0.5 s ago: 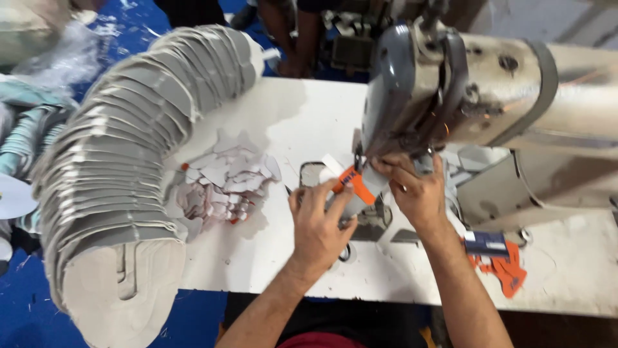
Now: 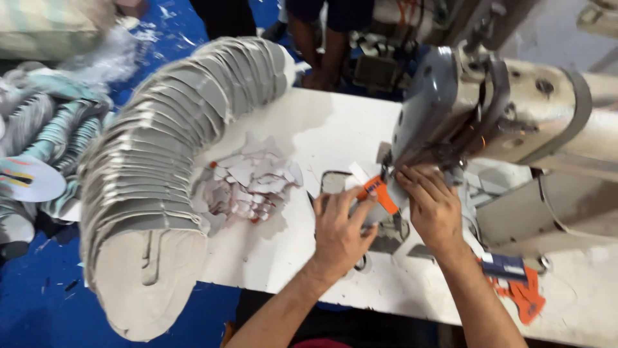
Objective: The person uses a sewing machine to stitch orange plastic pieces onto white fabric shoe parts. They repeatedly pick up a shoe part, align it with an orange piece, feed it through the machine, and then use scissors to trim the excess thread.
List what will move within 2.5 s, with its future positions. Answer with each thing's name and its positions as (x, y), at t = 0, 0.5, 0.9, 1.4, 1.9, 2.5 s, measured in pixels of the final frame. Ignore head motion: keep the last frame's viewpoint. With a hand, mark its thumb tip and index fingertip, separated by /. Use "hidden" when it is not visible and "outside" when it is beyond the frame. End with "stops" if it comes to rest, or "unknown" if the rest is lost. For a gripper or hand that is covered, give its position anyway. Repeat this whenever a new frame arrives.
grey fabric shoe part with orange logo piece: (380, 193) (384, 194) (382, 184) (381, 172) (366, 161) (383, 158)
left hand: (374, 227)/(374, 196) (379, 228)/(379, 196) (373, 212)/(374, 180) (358, 191)/(371, 172) (346, 196)/(357, 173) (189, 287)/(150, 276)
right hand: (414, 186)/(400, 175) (418, 182)/(405, 176) (419, 180)/(405, 169) (487, 210)/(494, 195) unknown

